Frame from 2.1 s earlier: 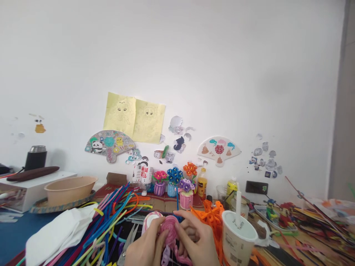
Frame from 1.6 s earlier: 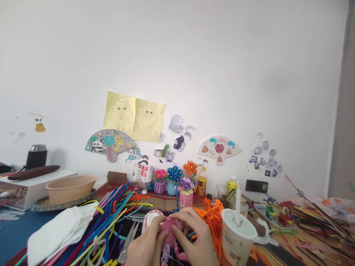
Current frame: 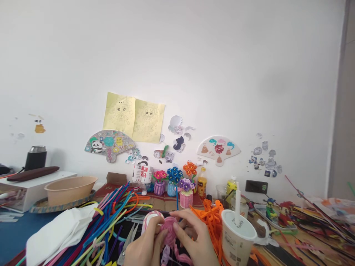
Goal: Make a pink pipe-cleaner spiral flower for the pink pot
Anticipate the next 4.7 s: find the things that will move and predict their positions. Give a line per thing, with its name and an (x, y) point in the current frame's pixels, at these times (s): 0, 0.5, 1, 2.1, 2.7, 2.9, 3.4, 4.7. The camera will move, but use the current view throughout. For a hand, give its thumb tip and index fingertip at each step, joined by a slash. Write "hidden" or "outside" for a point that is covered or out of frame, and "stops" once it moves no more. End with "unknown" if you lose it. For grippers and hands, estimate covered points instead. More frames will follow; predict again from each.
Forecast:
right hand: (173, 224)/(169, 216) (176, 224)/(171, 231) (175, 224)/(171, 224) (172, 227)/(166, 222) (174, 223)/(166, 220) (175, 223)/(166, 221) (168, 240)/(167, 221) (171, 232)/(170, 217)

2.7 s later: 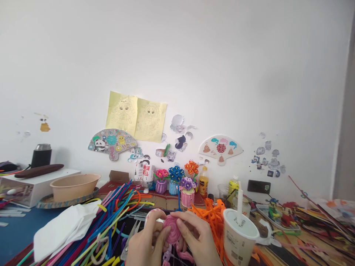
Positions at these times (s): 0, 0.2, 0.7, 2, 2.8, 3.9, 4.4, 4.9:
pink pipe-cleaner spiral: (172, 230) (173, 230) (171, 228) (173, 225) (174, 225) (175, 226) (175, 226) (179, 226)
left hand: (168, 229)/(167, 221) (168, 228)/(167, 221) (168, 226)/(167, 222) (173, 213)/(169, 218) (174, 219)/(170, 218) (173, 220)/(172, 218) (172, 220)/(171, 220) (169, 227)/(176, 224)
right hand: (176, 221)/(168, 217) (177, 220)/(168, 219) (170, 237)/(169, 218) (173, 229)/(172, 214) (175, 228)/(173, 214) (182, 216)/(179, 226) (183, 213)/(182, 234) (184, 219)/(183, 233)

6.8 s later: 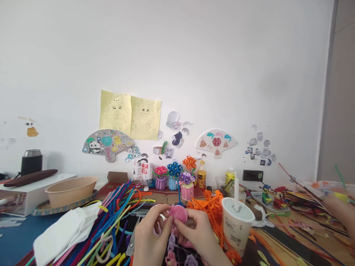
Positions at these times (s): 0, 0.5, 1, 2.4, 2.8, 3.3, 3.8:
pink pipe-cleaner spiral: (178, 215) (177, 216) (179, 217) (174, 208) (177, 217) (174, 224) (170, 224)
left hand: (172, 217)/(171, 213) (171, 214)/(171, 209) (174, 216)/(174, 208) (173, 213)/(173, 212) (173, 215)/(175, 220) (177, 215)/(176, 221) (174, 217)/(175, 217)
right hand: (171, 219)/(173, 226) (181, 210)/(175, 223) (178, 212)/(176, 222) (180, 220)/(174, 208) (183, 208)/(177, 206) (178, 213)/(174, 214) (177, 217)/(172, 219)

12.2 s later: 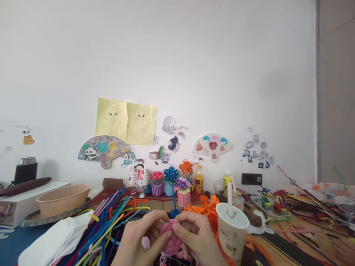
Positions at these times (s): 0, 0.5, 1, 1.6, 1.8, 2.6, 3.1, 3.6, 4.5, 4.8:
pink pipe-cleaner spiral: (171, 238) (166, 244) (165, 243) (165, 243) (163, 243) (166, 240) (167, 241) (166, 240) (168, 249) (168, 261)
left hand: (173, 230)/(171, 228) (167, 236)/(164, 236) (165, 234)/(162, 236) (165, 236)/(162, 235) (164, 235)/(161, 236) (165, 234)/(162, 230) (166, 236)/(164, 234) (165, 235)/(164, 231) (169, 240)/(168, 241) (171, 247)/(171, 252)
right hand: (172, 224)/(170, 229) (166, 229)/(166, 235) (165, 231)/(164, 228) (165, 231)/(161, 230) (165, 232)/(160, 229) (168, 226)/(166, 232) (166, 227)/(167, 233) (167, 225)/(167, 232) (174, 223)/(174, 231) (172, 242)/(173, 243)

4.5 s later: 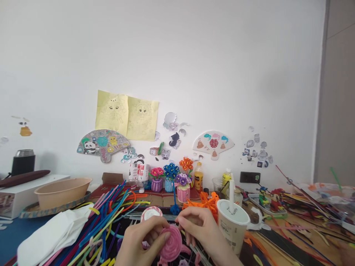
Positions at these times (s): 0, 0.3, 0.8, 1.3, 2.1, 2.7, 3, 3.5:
pink pipe-cleaner spiral: (170, 243) (170, 254) (169, 256) (169, 254) (169, 248) (168, 241) (167, 238) (165, 232)
left hand: (171, 234)/(169, 234) (173, 241)/(172, 246) (172, 245)/(173, 248) (171, 243)/(172, 247) (170, 237)/(171, 239) (170, 233)/(169, 232) (168, 231)/(167, 225) (165, 227)/(162, 223)
right hand: (176, 217)/(176, 226) (174, 236)/(175, 237) (176, 245)/(174, 244) (177, 241)/(173, 244) (174, 233)/(174, 237) (170, 229)/(169, 228) (168, 230)/(166, 216) (165, 239)/(165, 239)

